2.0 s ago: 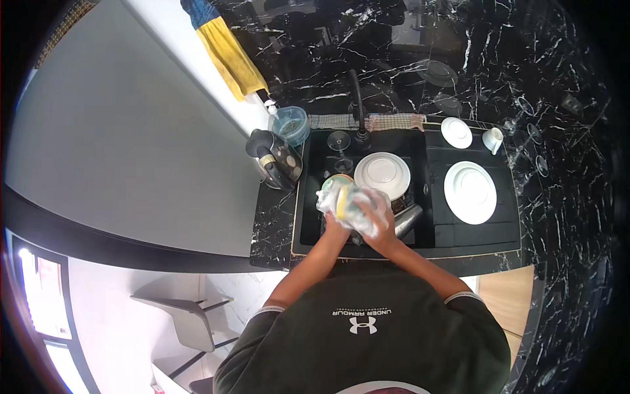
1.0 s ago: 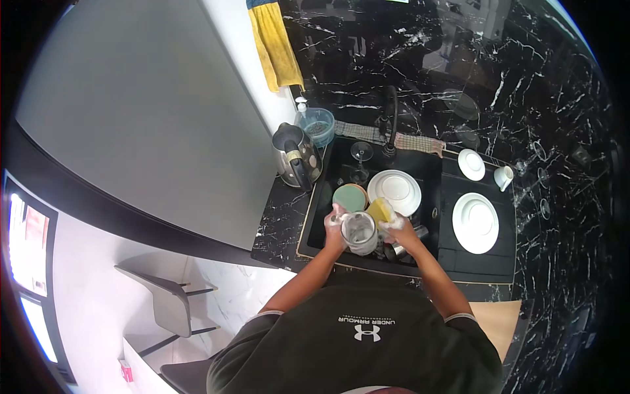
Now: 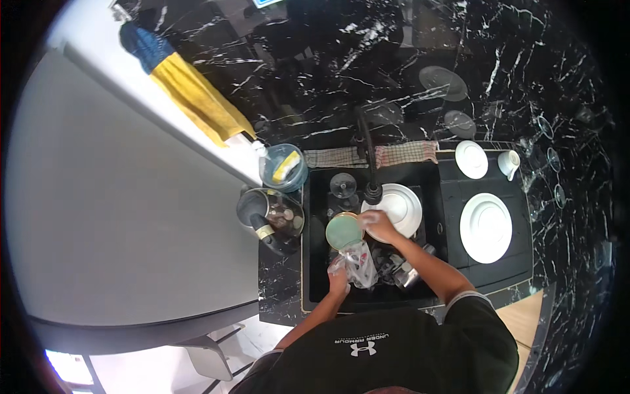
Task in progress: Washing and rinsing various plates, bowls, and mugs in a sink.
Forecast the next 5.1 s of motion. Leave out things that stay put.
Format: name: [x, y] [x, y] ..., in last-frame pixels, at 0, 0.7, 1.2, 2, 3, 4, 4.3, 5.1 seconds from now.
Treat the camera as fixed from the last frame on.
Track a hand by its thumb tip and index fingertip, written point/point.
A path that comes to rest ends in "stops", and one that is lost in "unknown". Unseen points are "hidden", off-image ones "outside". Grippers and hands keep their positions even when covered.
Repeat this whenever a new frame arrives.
clear glass mug with red logo: [359, 265] [373, 223] [374, 217] [371, 220] [379, 209] [367, 212] [376, 204] [365, 227]
left hand: [343, 262]/[346, 256] [361, 216]/[363, 207] [367, 206]/[367, 198] [365, 211]/[364, 209] [363, 203]/[365, 198] [358, 208]/[363, 204] [367, 194]/[372, 191] [350, 220]/[343, 213]
right hand: [363, 226]/[359, 215] [347, 162]/[348, 158] [372, 191]/[369, 183] [363, 203]/[361, 204] [378, 164]/[374, 160] [362, 221]/[371, 204] [368, 210]/[384, 190] [364, 200]/[356, 201]

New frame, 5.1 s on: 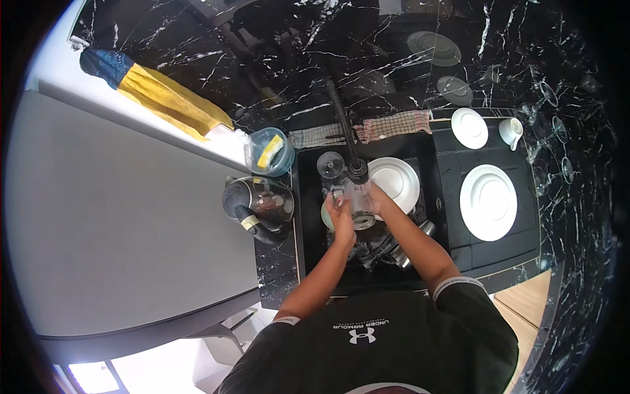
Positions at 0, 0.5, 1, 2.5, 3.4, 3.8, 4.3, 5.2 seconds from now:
clear glass mug with red logo: [359, 206] [384, 180] [365, 200] [376, 174] [367, 203] [363, 203] [375, 192] [367, 197]
left hand: [342, 200]/[336, 192] [362, 177]/[361, 171] [352, 206]/[357, 204] [360, 175]/[368, 171] [359, 206]/[371, 201] [352, 198]/[363, 191] [358, 180]/[366, 176] [348, 183]/[361, 182]
right hand: [356, 177]/[348, 179] [407, 166]/[396, 167] [357, 188]/[372, 174] [358, 181]/[359, 169] [358, 180]/[358, 176] [359, 184]/[353, 180] [415, 207]/[410, 205] [406, 218]/[401, 214]

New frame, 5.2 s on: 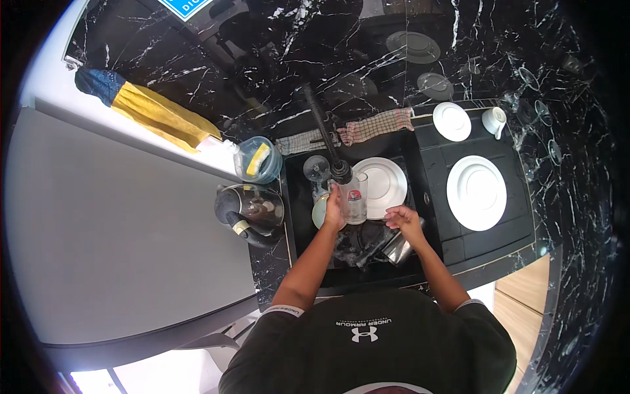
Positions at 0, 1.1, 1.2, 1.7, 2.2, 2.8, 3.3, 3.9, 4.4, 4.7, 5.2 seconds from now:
clear glass mug with red logo: [353, 198] [353, 217] [352, 225] [352, 235] [352, 241] [352, 249] [357, 247] [367, 255] [371, 265] [423, 241] [490, 174]
black faucet lever: [319, 141] [319, 141] [319, 141] [319, 141] [317, 139] [332, 132] hidden hidden hidden hidden hidden
left hand: [334, 186]/[347, 183] [336, 212]/[351, 210] [339, 218]/[352, 218] [340, 228]/[352, 229] [341, 240]/[354, 241] [340, 247]/[353, 244] [341, 244]/[357, 239] [345, 251]/[340, 241] [347, 261]/[351, 259] [346, 251]/[344, 241] [340, 267]/[336, 262]
right hand: [393, 215]/[388, 212] [381, 206]/[377, 202] [370, 197]/[365, 194] [344, 178]/[341, 178] [316, 155]/[311, 142] [342, 145]/[341, 140] [367, 275]/[372, 246] [379, 266]/[387, 241] [379, 274]/[392, 246] [422, 247]/[437, 222] [503, 177]/[509, 161]

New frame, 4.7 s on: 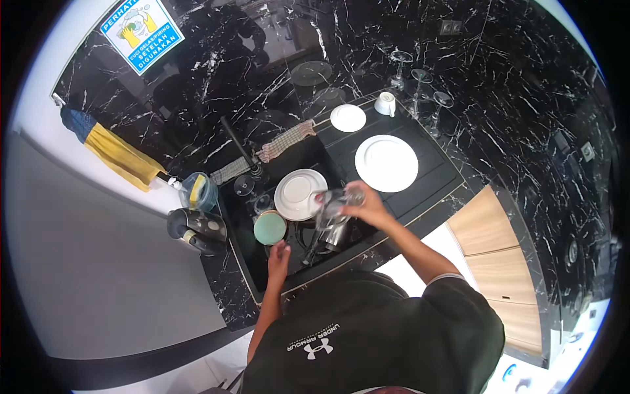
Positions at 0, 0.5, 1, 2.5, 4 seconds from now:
clear glass mug with red logo: [338, 203] [379, 136] [348, 146] [407, 109] [399, 104]
left hand: [286, 247]/[283, 242] [289, 268]/[285, 266] [288, 269]/[285, 268] [289, 272]/[288, 273] [294, 269]/[289, 270]
right hand: [342, 212]/[348, 189] [392, 133]/[397, 123] [358, 146]/[363, 129] [402, 111]/[411, 93] [283, 243]/[274, 233]

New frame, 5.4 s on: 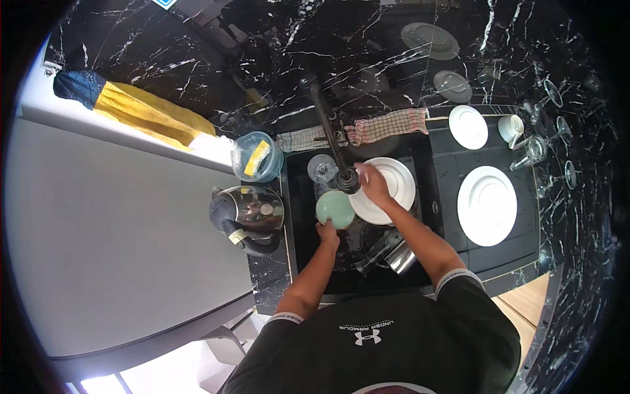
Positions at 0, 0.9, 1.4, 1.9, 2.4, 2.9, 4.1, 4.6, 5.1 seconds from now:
green saucer with white underside: [335, 210] [355, 199] [356, 200] [364, 210] [350, 200] [367, 201] [472, 139] stops
pink saucer with white underside: hidden [333, 213] [333, 213] [333, 213] [337, 214] [334, 208] [360, 199] [372, 190] [353, 204]
left hand: [327, 216]/[327, 216] [366, 197]/[357, 185] [358, 209]/[357, 197] [345, 193]/[354, 191] [332, 217]/[331, 215] [325, 216]/[327, 216] [344, 193]/[343, 196] [356, 183]/[361, 179] [339, 198]/[342, 189]
right hand: [363, 178]/[358, 166] [368, 191]/[369, 189] [362, 183]/[361, 175] [358, 191]/[358, 184] [349, 196]/[351, 187] [372, 210]/[370, 201] [479, 132]/[491, 132] [483, 135]/[496, 130] [361, 218]/[354, 203]

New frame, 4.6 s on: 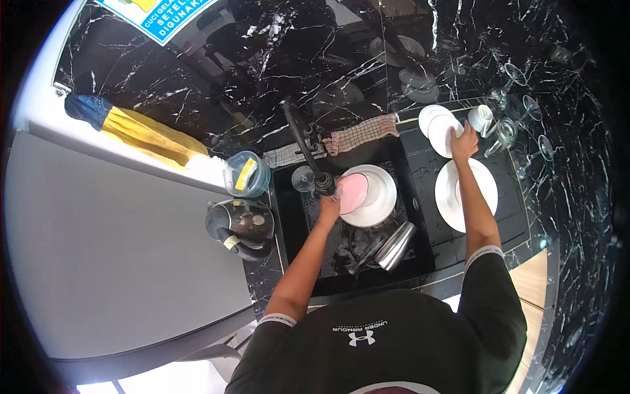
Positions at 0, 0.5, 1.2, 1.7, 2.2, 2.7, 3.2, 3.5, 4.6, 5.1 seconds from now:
pink saucer with white underside: [349, 193] [333, 207] [330, 211] [340, 214] [348, 236] [338, 274] [335, 274] [330, 263] [327, 262] [318, 265]
black faucet lever: [302, 152] [302, 152] [302, 152] [302, 152] [302, 152] [302, 152] [302, 152] [305, 151] [320, 147] [181, 239]
left hand: [337, 190]/[341, 186] [322, 206]/[325, 197] [320, 228]/[328, 227] [324, 198]/[338, 190] [338, 222]/[343, 218] [345, 272]/[342, 262] [346, 272]/[344, 262] [342, 265]/[343, 256] [341, 261]/[345, 255] [327, 266]/[330, 263]
right hand: [453, 128]/[466, 121] [345, 221]/[336, 208] [328, 193]/[331, 192] [334, 192]/[335, 178] [340, 196]/[341, 195] [339, 187]/[334, 186] [341, 170]/[334, 173] [324, 144]/[319, 138] [336, 145]/[333, 144] [256, 364]/[248, 339]

